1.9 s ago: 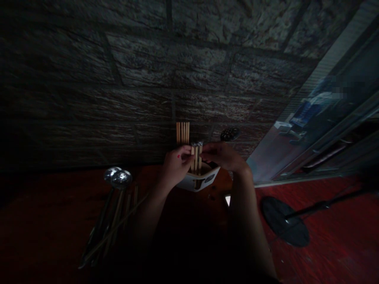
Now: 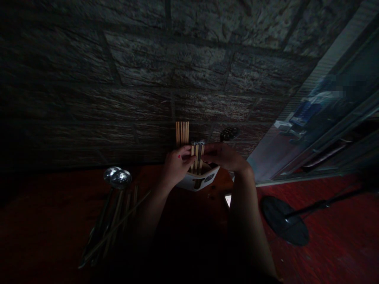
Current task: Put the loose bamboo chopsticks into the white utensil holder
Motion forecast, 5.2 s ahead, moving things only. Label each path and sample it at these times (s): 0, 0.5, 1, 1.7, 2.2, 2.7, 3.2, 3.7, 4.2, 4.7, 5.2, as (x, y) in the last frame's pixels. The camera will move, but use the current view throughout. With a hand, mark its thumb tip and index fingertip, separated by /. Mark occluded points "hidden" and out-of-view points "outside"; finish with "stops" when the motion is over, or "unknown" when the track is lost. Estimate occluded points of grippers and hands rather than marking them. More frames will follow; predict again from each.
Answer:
left hand: (196, 157)/(196, 149) (196, 158)/(195, 147) (193, 155)/(195, 149) (194, 156)/(196, 150) (195, 157)/(195, 148) (196, 155)/(193, 144) (165, 147)/(166, 143) (91, 190)/(97, 186) (100, 195)/(105, 191) (129, 219)/(130, 214) (129, 217)/(133, 215)
right hand: (202, 159)/(197, 157) (202, 158)/(199, 157) (203, 158)/(199, 156) (203, 157)/(198, 156) (203, 160)/(198, 157) (207, 157)/(205, 153) (212, 153)/(212, 154) (136, 211)/(149, 215) (146, 215)/(164, 223) (148, 212)/(155, 216) (147, 213)/(150, 216)

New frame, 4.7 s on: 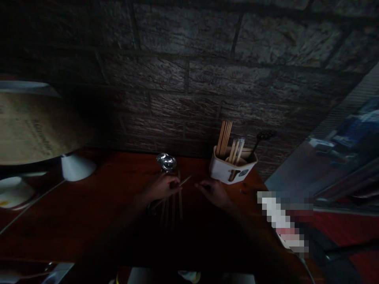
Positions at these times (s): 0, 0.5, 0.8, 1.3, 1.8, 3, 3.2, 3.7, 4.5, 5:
wrapped pair of bamboo chopsticks: (171, 193) (174, 195) (176, 196) (189, 190) (194, 189) (269, 135) (264, 142) (250, 152) (247, 153) (245, 152)
left hand: (182, 188)/(180, 186) (181, 187)/(182, 188) (184, 192)/(184, 191) (190, 188)/(190, 188) (192, 191)/(193, 192) (190, 185)/(190, 187) (196, 176)/(195, 172) (242, 150)/(235, 140) (242, 150)/(244, 147) (242, 151)/(242, 148)
right hand: (197, 185)/(199, 192) (195, 186)/(195, 190) (197, 187)/(194, 179) (200, 180)/(197, 180) (206, 174)/(202, 172) (276, 127)/(272, 124) (266, 135)/(264, 133) (247, 154)/(245, 153) (245, 155)/(238, 150) (243, 154)/(236, 150)

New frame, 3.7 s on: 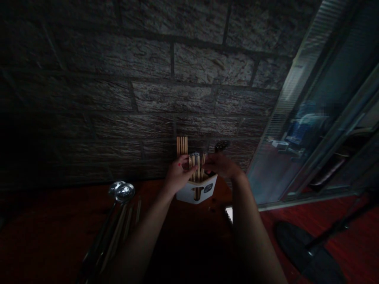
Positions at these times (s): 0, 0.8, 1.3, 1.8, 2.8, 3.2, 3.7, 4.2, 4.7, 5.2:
left hand: (198, 166)/(192, 156) (199, 166)/(201, 162) (198, 167)/(199, 163) (196, 166)/(198, 162) (197, 164)/(199, 160) (197, 165)/(198, 161) (195, 165)/(194, 160) stops

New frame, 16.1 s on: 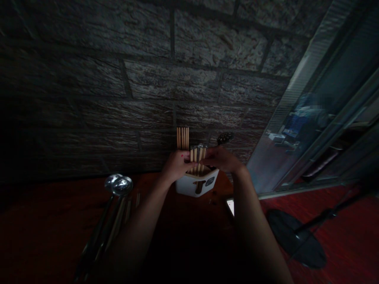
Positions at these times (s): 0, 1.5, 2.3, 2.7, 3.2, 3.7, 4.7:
small bundle of bamboo chopsticks: (131, 214) (131, 214) (131, 214) (131, 214) (135, 234) (156, 227) (145, 215)
left hand: (198, 165)/(199, 159) (199, 164)/(199, 158) (194, 153)/(192, 148) (135, 177)/(138, 183) (111, 195)/(117, 195) (114, 194)/(120, 194) (137, 209)/(141, 208)
right hand: (201, 164)/(202, 164) (203, 167)/(202, 164) (211, 161)/(212, 161) (149, 226)/(159, 225) (112, 237)/(135, 215) (147, 223)/(146, 217) (131, 219)/(136, 215)

